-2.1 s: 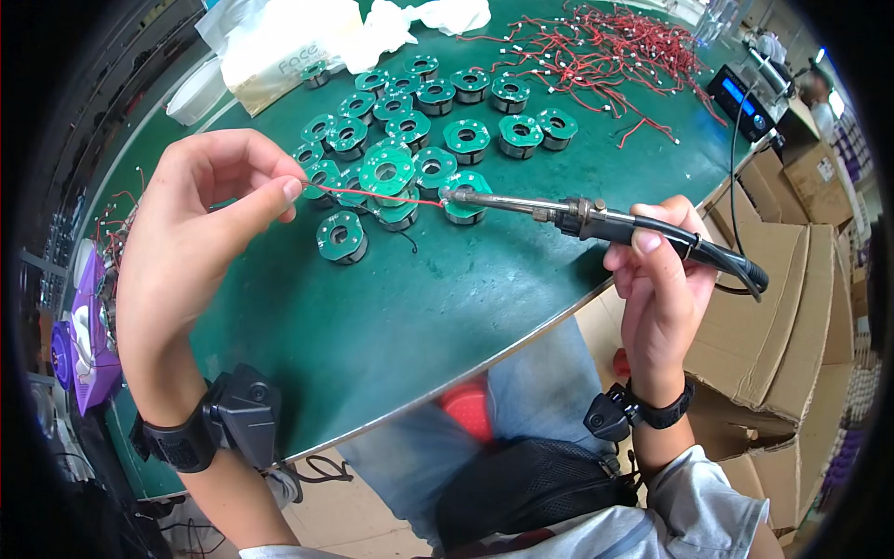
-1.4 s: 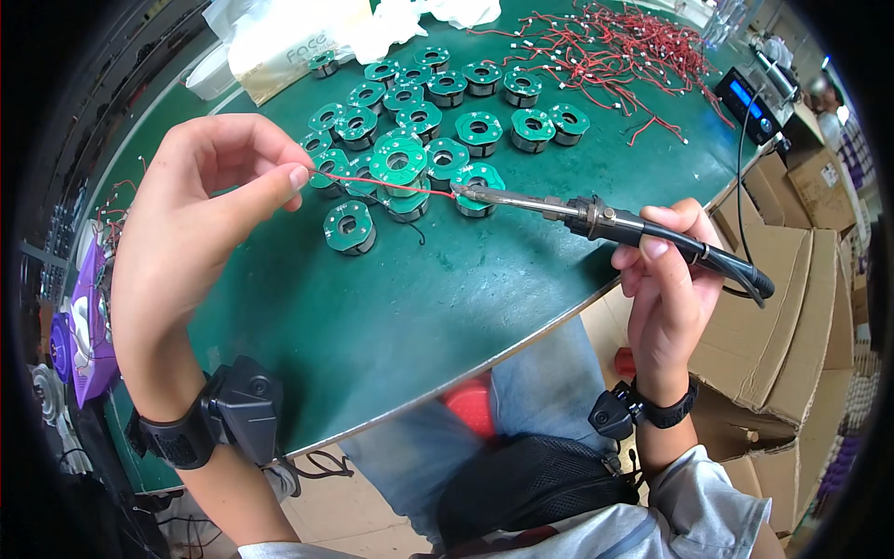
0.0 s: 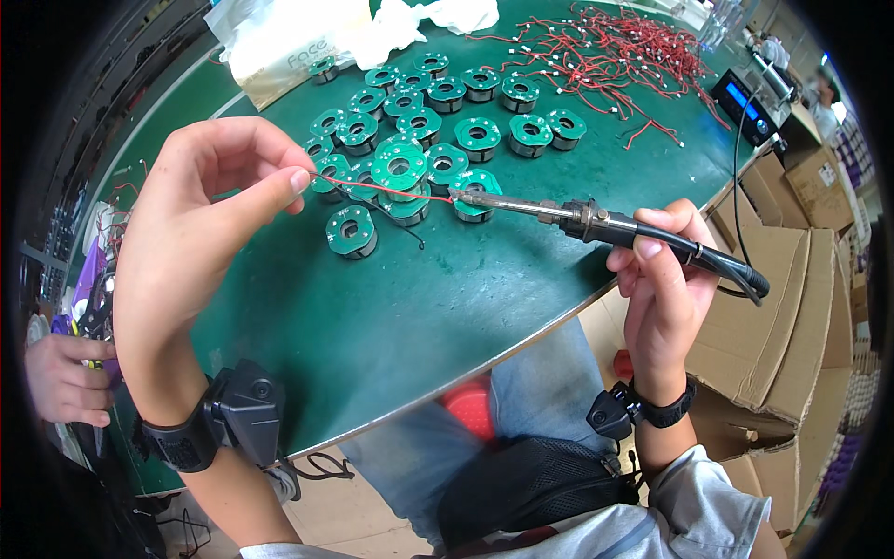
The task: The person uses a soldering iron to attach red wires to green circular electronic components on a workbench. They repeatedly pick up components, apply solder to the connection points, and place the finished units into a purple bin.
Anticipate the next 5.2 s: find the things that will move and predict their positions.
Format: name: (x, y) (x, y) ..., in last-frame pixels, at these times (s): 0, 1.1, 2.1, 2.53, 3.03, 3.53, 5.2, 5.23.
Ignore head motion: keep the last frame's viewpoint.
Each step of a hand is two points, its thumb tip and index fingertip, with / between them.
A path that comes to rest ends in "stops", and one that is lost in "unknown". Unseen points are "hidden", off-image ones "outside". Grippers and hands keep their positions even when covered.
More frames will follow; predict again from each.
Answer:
soldering iron: (606, 225) (608, 221) (594, 209) stops
red and black wire lead: hidden (383, 195) (364, 210) (363, 207) (362, 207) hidden (359, 207) (359, 207)
right hand: (641, 235)/(650, 222) (651, 224)/(655, 214) (656, 199)/(657, 196) stops

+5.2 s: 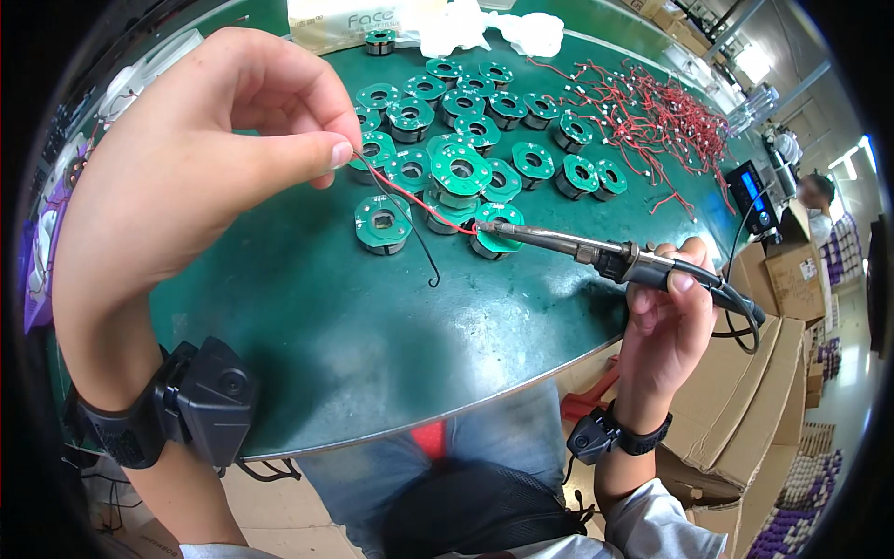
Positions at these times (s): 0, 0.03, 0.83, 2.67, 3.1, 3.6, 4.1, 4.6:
soldering iron: (622, 261) (622, 261) (624, 262) (644, 265) (641, 277) (634, 276) (619, 271) (607, 281)
red and black wire lead: (412, 198) (412, 198) (412, 205) (357, 248) (374, 284) (403, 317) (412, 312) (395, 314)
green circular component: (497, 231) (497, 231) (497, 231) (497, 231) (497, 231) (497, 231) (486, 249) (481, 256)
left hand: (334, 145)/(328, 101) (334, 145)/(328, 101) (330, 152)/(324, 107) (281, 185)/(288, 146) (280, 223)/(291, 203) (300, 279)/(299, 258) (304, 287)/(294, 274) (300, 253)/(309, 245)
right hand: (682, 269)/(677, 265) (682, 269)/(677, 265) (683, 267)/(678, 267) (652, 265)/(656, 254) (665, 288)/(662, 266) (677, 287)/(668, 268) (673, 285)/(675, 270) (679, 294)/(673, 271)

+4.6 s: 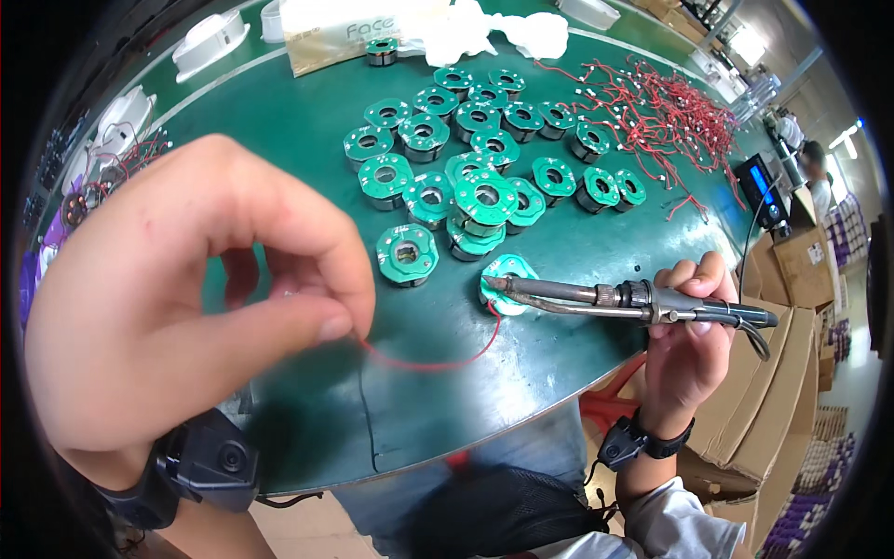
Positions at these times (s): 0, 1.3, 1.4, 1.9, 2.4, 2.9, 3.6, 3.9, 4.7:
soldering iron: (631, 299) (670, 266) (689, 263) (733, 326) (709, 326) (694, 323) (690, 298) (683, 278) (700, 334)
red and black wire lead: (436, 366) (402, 284) (423, 226) (731, 82) hidden hidden hidden hidden hidden
green circular component with attached wires: hidden hidden hidden hidden hidden (141, 232) (151, 236) (159, 242) (453, 327)
left hand: (328, 307)/(340, 303) (303, 207)/(297, 191) (311, 153)/(305, 152) (735, 49)/(694, 37) (250, 265)/(246, 239) (140, 253)/(139, 214) (158, 310)/(164, 296) (166, 263)/(157, 255) (415, 141)/(418, 135)
right hand: (702, 312)/(695, 286) (733, 301)/(721, 275) (737, 295)/(728, 279) (757, 352)/(753, 340) (733, 351)/(729, 335) (724, 344)/(718, 327) (721, 328)/(711, 295) (715, 307)/(702, 276) (737, 346)/(732, 330)

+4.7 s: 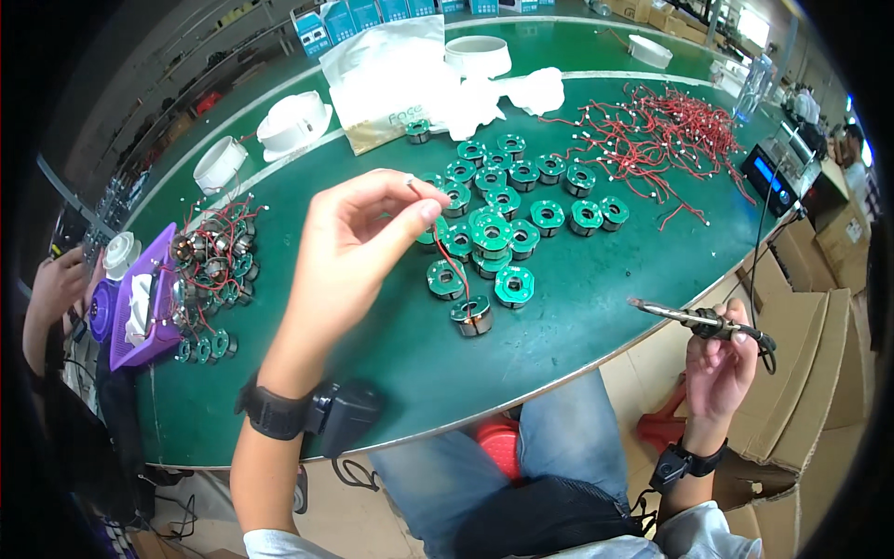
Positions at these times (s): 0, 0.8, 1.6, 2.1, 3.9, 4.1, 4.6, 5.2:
soldering iron: (701, 323) (704, 317) (706, 280) (705, 286) (643, 309) stops
green circular component with attached wires: (471, 316) (459, 294) (587, 209) (564, 272) hidden (531, 287) stops
left hand: (437, 209)/(439, 204) (505, 142)/(519, 141) (526, 112)/(527, 113) (534, 165)/(527, 173) unknown
right hand: (738, 328)/(733, 315) (740, 327)/(732, 313) (748, 295)/(742, 284) (745, 304)/(737, 296) (683, 317)/(685, 313) (682, 318)/(685, 316) stops

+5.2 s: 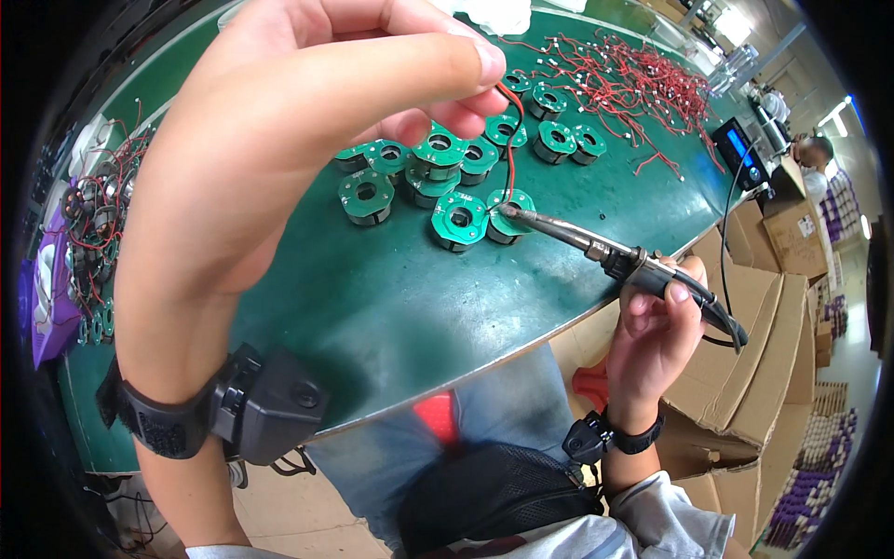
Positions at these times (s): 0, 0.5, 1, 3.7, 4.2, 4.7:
left hand: (547, 48)/(508, 80) (549, 91)/(519, 112) (536, 80)/(506, 100) unknown

